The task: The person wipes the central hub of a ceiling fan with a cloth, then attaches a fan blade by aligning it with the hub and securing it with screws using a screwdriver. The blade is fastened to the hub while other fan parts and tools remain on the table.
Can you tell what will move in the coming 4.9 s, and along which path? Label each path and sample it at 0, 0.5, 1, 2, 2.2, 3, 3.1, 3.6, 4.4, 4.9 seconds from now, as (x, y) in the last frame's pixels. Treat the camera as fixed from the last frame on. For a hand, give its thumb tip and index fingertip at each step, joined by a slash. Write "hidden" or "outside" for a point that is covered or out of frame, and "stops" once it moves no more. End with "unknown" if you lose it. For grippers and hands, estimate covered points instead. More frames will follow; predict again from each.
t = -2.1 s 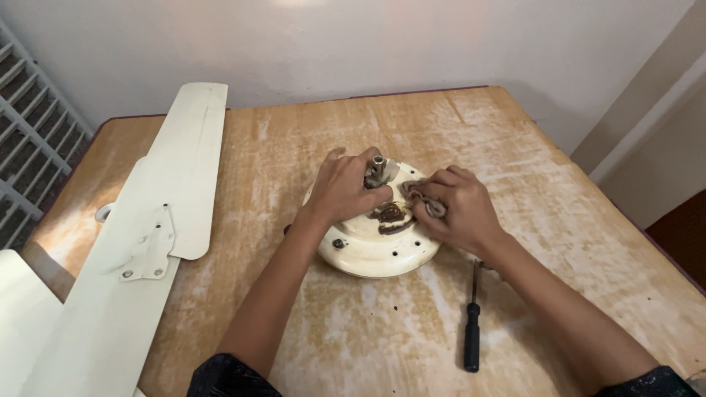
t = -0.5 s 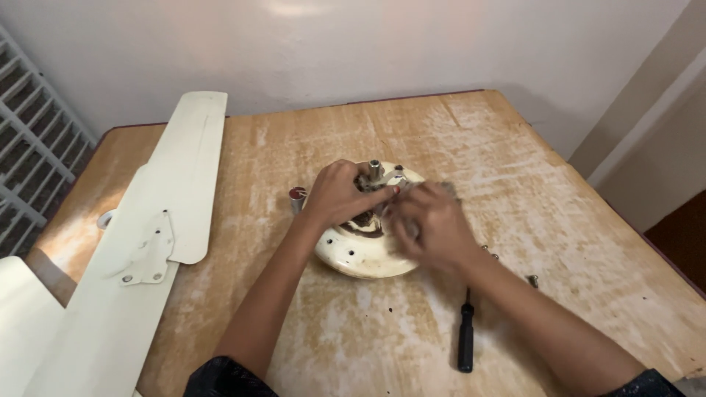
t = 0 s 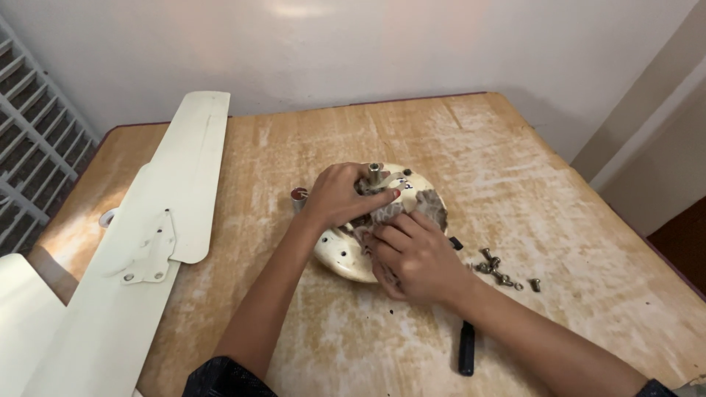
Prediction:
grey crumpled cloth: (404, 218) (410, 208) (422, 199) (424, 221) (434, 220) (445, 213) (444, 220) (439, 211) (415, 186) (403, 220)
left hand: (396, 198)/(362, 199) (395, 200)/(374, 189) (390, 202)/(373, 182) (410, 199)/(385, 196) (408, 200)/(387, 195) (404, 202)/(381, 194) (403, 201)/(383, 196) (405, 197)/(377, 197) (395, 178)/(374, 192) (396, 178)/(373, 191)
right hand: (383, 259)/(376, 244) (398, 237)/(392, 231) (419, 207)/(416, 197) (394, 256)/(386, 237) (424, 233)/(412, 217) (417, 249)/(417, 242) (430, 232)/(432, 226) (429, 209)/(438, 216) (406, 202)/(407, 196) (370, 255)/(367, 230)

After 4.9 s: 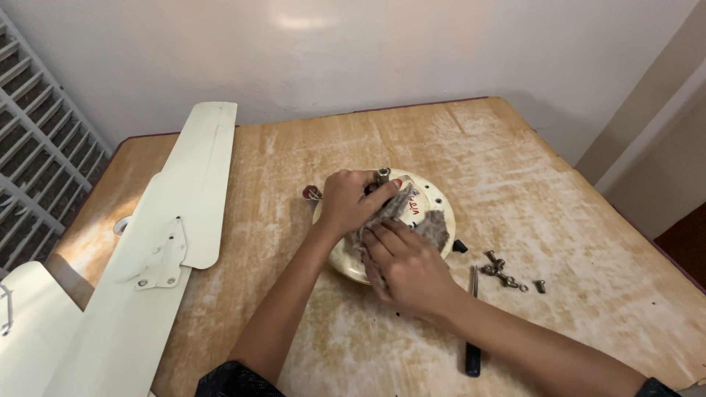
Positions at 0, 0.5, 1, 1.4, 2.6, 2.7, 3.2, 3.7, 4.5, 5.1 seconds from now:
grey crumpled cloth: (406, 225) (442, 192) (423, 214) (420, 199) (438, 217) (432, 214) (420, 193) (396, 230) (422, 254) (397, 268)
left hand: (399, 184)/(376, 198) (397, 185)/(381, 195) (399, 185)/(373, 204) (397, 184)/(378, 199) (388, 183)/(387, 157) (391, 182)/(393, 162) (390, 185)/(382, 184) (386, 184)/(378, 187) (388, 182)/(381, 185) (387, 183)/(377, 189)
right hand: (374, 260)/(371, 235) (431, 193)/(440, 197) (402, 245)/(401, 233) (420, 216)/(411, 215) (433, 233)/(415, 200) (424, 230)/(407, 197) (415, 206)/(418, 199) (394, 254)/(397, 237) (392, 266)/(405, 264) (395, 278)/(410, 273)

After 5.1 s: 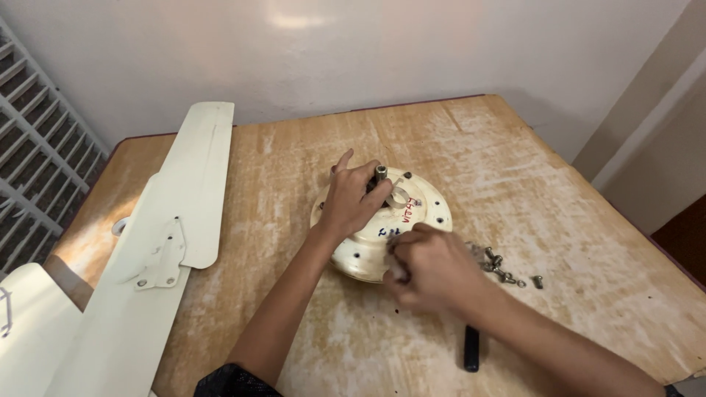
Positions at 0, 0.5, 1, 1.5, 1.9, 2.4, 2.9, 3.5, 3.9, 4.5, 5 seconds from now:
grey crumpled cloth: (398, 265) (419, 210) (407, 202) (375, 260) (415, 219) (420, 208) (437, 212) (434, 203) (442, 234) (387, 228) (402, 218)
left hand: (387, 180)/(378, 186) (389, 179)/(382, 182) (387, 179)/(380, 185) (398, 177)/(379, 188) (394, 176)/(376, 191) (391, 177)/(377, 185) (393, 180)/(378, 184) (393, 180)/(377, 187) (391, 176)/(374, 188) (381, 174)/(378, 174) (392, 196)/(379, 185)
right hand: (396, 274)/(411, 270) (417, 217)/(411, 194) (407, 215)/(405, 194) (369, 267)/(363, 241) (414, 227)/(423, 229) (405, 228)/(411, 210) (420, 218)/(435, 221) (422, 206)/(439, 216) (404, 238)/(421, 238) (373, 243)/(380, 238) (384, 239)/(386, 228)

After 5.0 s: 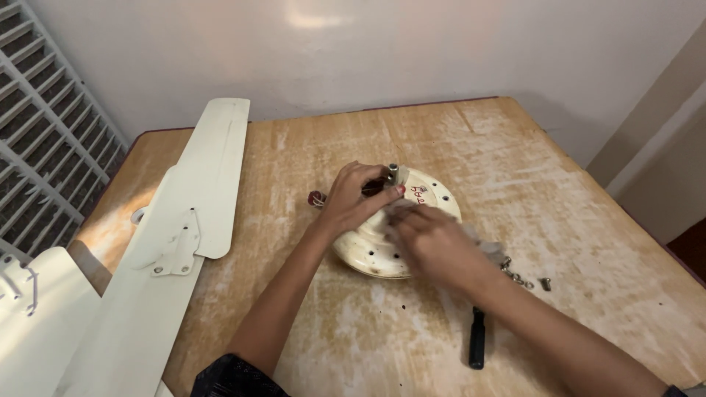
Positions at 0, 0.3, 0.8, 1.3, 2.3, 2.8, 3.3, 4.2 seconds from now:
grey crumpled cloth: (410, 215) (437, 236) (434, 243) (452, 235) (274, 148) (293, 175) (274, 168) (274, 168)
round cream ceiling fan hub: (392, 222) (393, 222) (394, 223) (389, 222) (389, 222) (388, 221) (391, 223) (374, 220)
left hand: (401, 193)/(389, 182) (398, 192)/(387, 186) (398, 195)/(389, 186) (389, 173)/(375, 133) (272, 143)/(264, 115) (292, 181)/(285, 162) (352, 186)/(339, 190) (323, 209)/(304, 217)
right hand: (392, 235)/(394, 225) (370, 262)/(357, 235) (384, 280)/(363, 255) (438, 222)/(431, 227) (398, 254)/(395, 203) (392, 253)/(393, 207) (392, 287)/(419, 191) (393, 276)/(395, 183)

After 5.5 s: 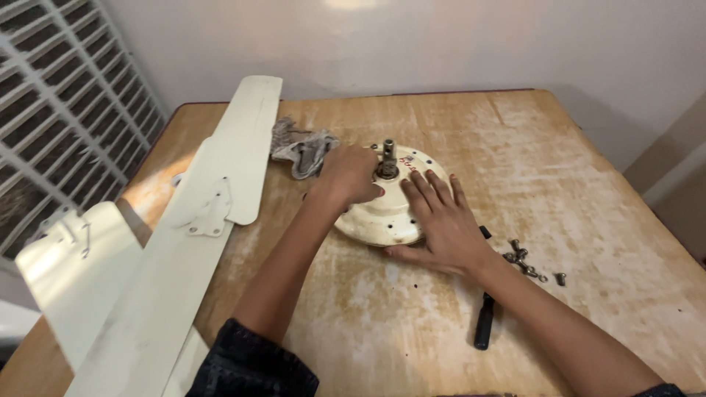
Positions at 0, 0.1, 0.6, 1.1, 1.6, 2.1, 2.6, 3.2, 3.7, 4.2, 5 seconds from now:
cream fan blade with bracket: (244, 149) (244, 149) (244, 149) (244, 149) (244, 149) (233, 145) (211, 137) (189, 63) (537, 139) (647, 164) (595, 184)
left hand: (380, 194)/(368, 177) (379, 195)/(368, 177) (241, 235)/(230, 203) (163, 254)/(150, 236) (186, 220)/(187, 238) (190, 211)/(195, 216) (150, 196)/(158, 198) (69, 239)/(72, 236) (298, 251)/(308, 252) (408, 168)/(400, 162) (390, 180)/(379, 147)
right hand: (389, 251)/(409, 181) (390, 252)/(406, 186) (386, 256)/(379, 232) (338, 251)/(327, 224) (249, 259)/(241, 229) (252, 272)/(252, 250) (266, 271)/(263, 256) (252, 238)/(265, 193) (585, 189)/(577, 150) (686, 202)/(686, 180) (604, 197)/(601, 191)

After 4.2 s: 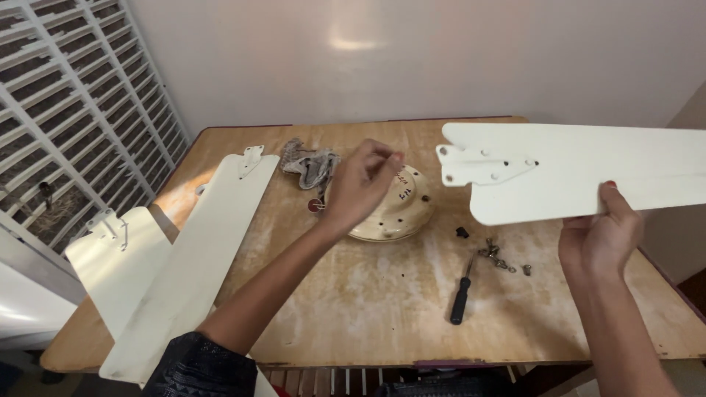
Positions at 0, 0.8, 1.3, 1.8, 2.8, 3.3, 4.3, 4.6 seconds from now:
cream fan blade with bracket: (596, 169) (560, 187) (554, 190) (558, 188) (567, 186) stops
left hand: (396, 160)/(392, 158) (386, 179)/(378, 154) (392, 178)/(372, 169) (385, 182)/(368, 178) (389, 194)/(362, 161) (424, 201)/(421, 181) (459, 228)/(473, 206) (456, 231)/(471, 206)
right hand: (606, 188)/(609, 173) (558, 193)/(556, 188) (554, 192)/(553, 189) (552, 190)/(558, 181) (554, 192)/(563, 184) (552, 190)/(561, 182) (544, 195)/(547, 191) (544, 195)/(546, 193)

